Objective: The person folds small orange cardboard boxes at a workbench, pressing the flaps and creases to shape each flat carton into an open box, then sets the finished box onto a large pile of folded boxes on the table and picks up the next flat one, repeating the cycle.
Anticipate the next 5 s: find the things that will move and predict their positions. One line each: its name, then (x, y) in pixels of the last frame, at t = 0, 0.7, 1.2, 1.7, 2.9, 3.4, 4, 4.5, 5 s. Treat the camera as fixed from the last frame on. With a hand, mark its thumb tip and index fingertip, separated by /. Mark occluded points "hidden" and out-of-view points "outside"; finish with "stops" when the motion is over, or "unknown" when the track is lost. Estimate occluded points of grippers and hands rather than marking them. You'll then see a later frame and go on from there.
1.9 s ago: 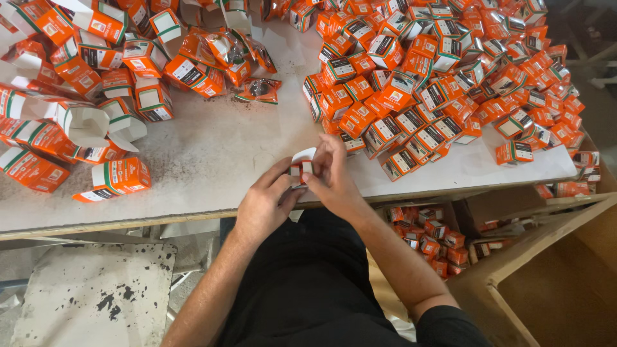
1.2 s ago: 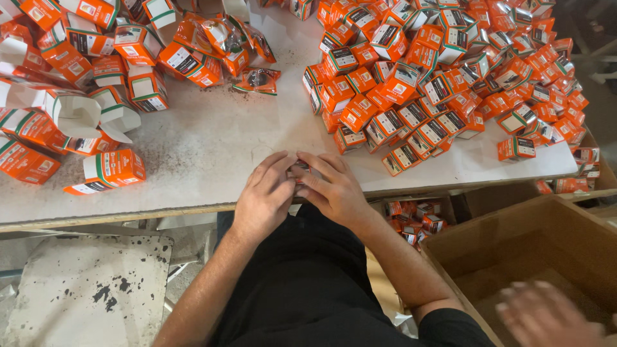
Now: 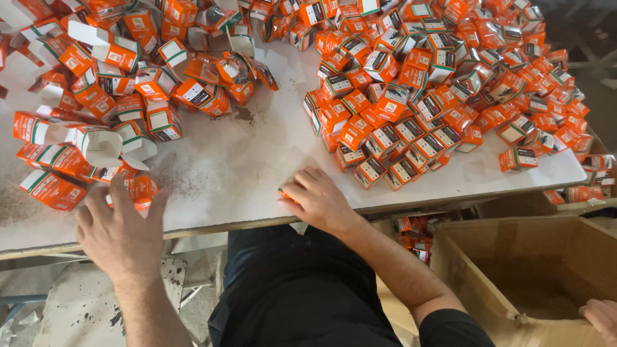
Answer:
small orange carton: (135, 190) (298, 185) (287, 187) (301, 176) (290, 174) (290, 179) (295, 189) (293, 188) (365, 175)
orange plastic packet: (285, 195) (318, 186) (315, 183) (313, 179) (291, 180) hidden hidden hidden hidden
left hand: (166, 193)/(126, 179) (300, 213)/(296, 190) (287, 217)/(274, 201) (291, 199)/(285, 168) (294, 203)/(285, 185) (293, 201)/(285, 187) (291, 202)/(274, 180) (291, 205)/(288, 200) (254, 111)/(248, 89)
right hand: (281, 203)/(285, 191) (302, 182)/(307, 163) (298, 179)/(297, 173) (315, 190)/(326, 174) (290, 193)/(288, 176) (300, 191)/(295, 173) (303, 198)/(292, 184) (299, 206)/(293, 190) (367, 159)/(372, 144)

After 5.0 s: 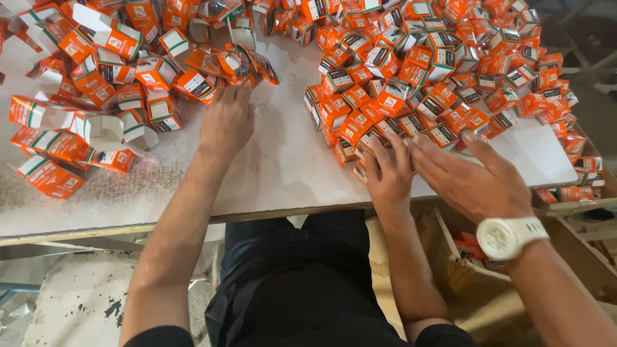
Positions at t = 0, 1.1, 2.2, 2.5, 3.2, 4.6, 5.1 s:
small orange carton: hidden (214, 166) (222, 164) (271, 170) (280, 169) (284, 170) (286, 168)
orange plastic packet: hidden (262, 102) (291, 135) (288, 171) (306, 168) (287, 167) (288, 166)
small orange carton: hidden (219, 136) (223, 122) (176, 138) stops
left hand: (254, 104)/(248, 82) (228, 165)/(205, 151) (232, 172)/(212, 150) (274, 195)/(263, 161) (283, 191)/(272, 167) (284, 192)/(277, 174) (285, 191)/(278, 171)
right hand: (366, 155)/(371, 140) (261, 101)/(268, 96) (272, 132)/(278, 116) (279, 169)/(281, 162) (293, 181)/(306, 145) (293, 123)/(293, 111) (336, 97)/(343, 85)

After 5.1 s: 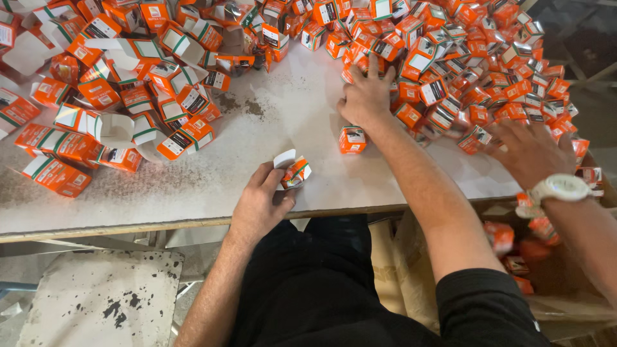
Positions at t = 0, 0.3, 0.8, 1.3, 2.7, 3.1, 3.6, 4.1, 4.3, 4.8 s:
left hand: (291, 194)/(285, 174) (291, 193)/(284, 172) (289, 195)/(293, 165) (288, 184)/(292, 170) (286, 193)/(282, 181) (289, 194)/(273, 178) (289, 197)/(285, 181) (288, 203)/(288, 193) (281, 202)/(294, 176) (271, 59)/(273, 47)
right hand: (343, 102)/(350, 90) (384, 107)/(390, 97) (334, 129)/(323, 123) (393, 158)/(399, 149) (296, 184)/(287, 167) (295, 188)/(288, 172) (297, 191)/(292, 179) (299, 196)/(293, 185) (312, 186)/(305, 174) (328, 174)/(327, 163)

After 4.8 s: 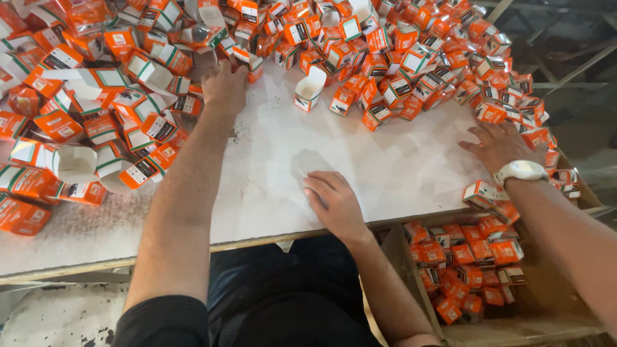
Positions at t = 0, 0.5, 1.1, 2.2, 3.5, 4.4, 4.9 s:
small orange carton: (309, 90) (309, 90) (276, 155) (279, 193) (287, 195) (284, 200) (353, 138)
orange plastic packet: hidden (274, 165) (317, 186) (313, 185) (288, 200) hidden hidden
orange plastic packet: (203, 88) (203, 88) (203, 88) (203, 88) (203, 88) (203, 88) (216, 93)
left hand: (246, 80)/(247, 68) (290, 101)/(300, 82) (275, 175)/(266, 149) (281, 213)/(273, 178) (282, 218)/(285, 203) (285, 217)/(281, 205) (209, 80)/(209, 53)
right hand: (308, 193)/(306, 181) (280, 184)/(281, 149) (305, 179)/(298, 174) (307, 204)/(325, 178) (293, 207)/(288, 191) (290, 212)/(287, 202) (325, 185)/(331, 167)

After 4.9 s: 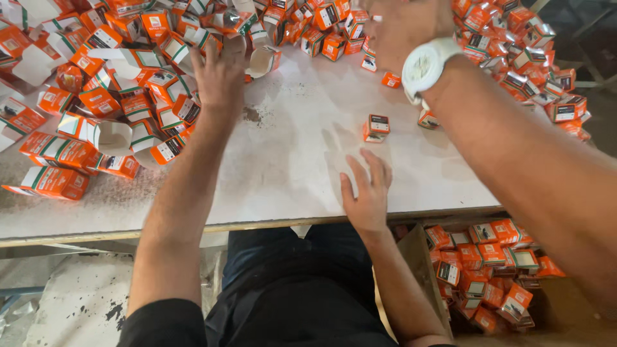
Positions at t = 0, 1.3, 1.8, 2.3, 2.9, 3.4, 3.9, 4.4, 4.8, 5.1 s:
small orange carton: (262, 61) (306, 179) (308, 185) (301, 182) (303, 182) (309, 180) (308, 179) (306, 187) stops
orange plastic packet: (243, 77) (322, 197) (338, 184) (311, 175) (304, 187) (310, 184) hidden hidden hidden hidden
left hand: (237, 64)/(238, 38) (297, 188)/(296, 175) (310, 203)/(301, 177) (307, 203)/(296, 165) (308, 203)/(295, 179) (306, 200)/(303, 181) (307, 200)/(303, 184) (301, 199)/(291, 188) (306, 202)/(301, 186) (303, 203)/(301, 190)
right hand: (345, 175)/(352, 156) (307, 195)/(312, 181) (328, 179)/(333, 167) (300, 189)/(308, 174) (310, 179)/(306, 174) (315, 180)/(312, 168) (314, 190)/(307, 177) (313, 197)/(306, 181) stops

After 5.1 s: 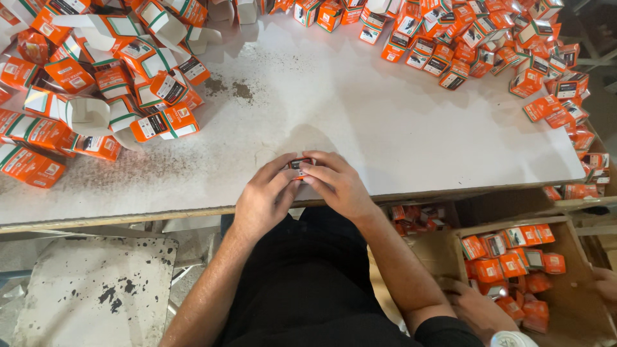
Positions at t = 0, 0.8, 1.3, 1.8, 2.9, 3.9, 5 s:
small orange carton: (300, 169) (400, 108) (439, 92) stops
small orange carton: (166, 122) (176, 125) (281, 148) (234, 177) (247, 167) (297, 167) (299, 167)
orange plastic packet: hidden hidden hidden hidden (277, 26) (325, 159) (302, 167)
orange plastic packet: hidden hidden hidden hidden (254, 28) (305, 96) (305, 96)
left hand: (297, 184)/(295, 171) (193, 138)/(177, 107) (272, 169)/(265, 131) (247, 197)/(222, 148) (269, 194)/(247, 157) (279, 184)/(286, 166) (297, 186)/(294, 158)
right hand: (305, 178)/(301, 166) (357, 142)/(361, 123) (282, 163)/(277, 127) (270, 64)/(269, 44) (273, 39)/(278, 22) (313, 152)/(317, 145) (296, 173)/(303, 154)

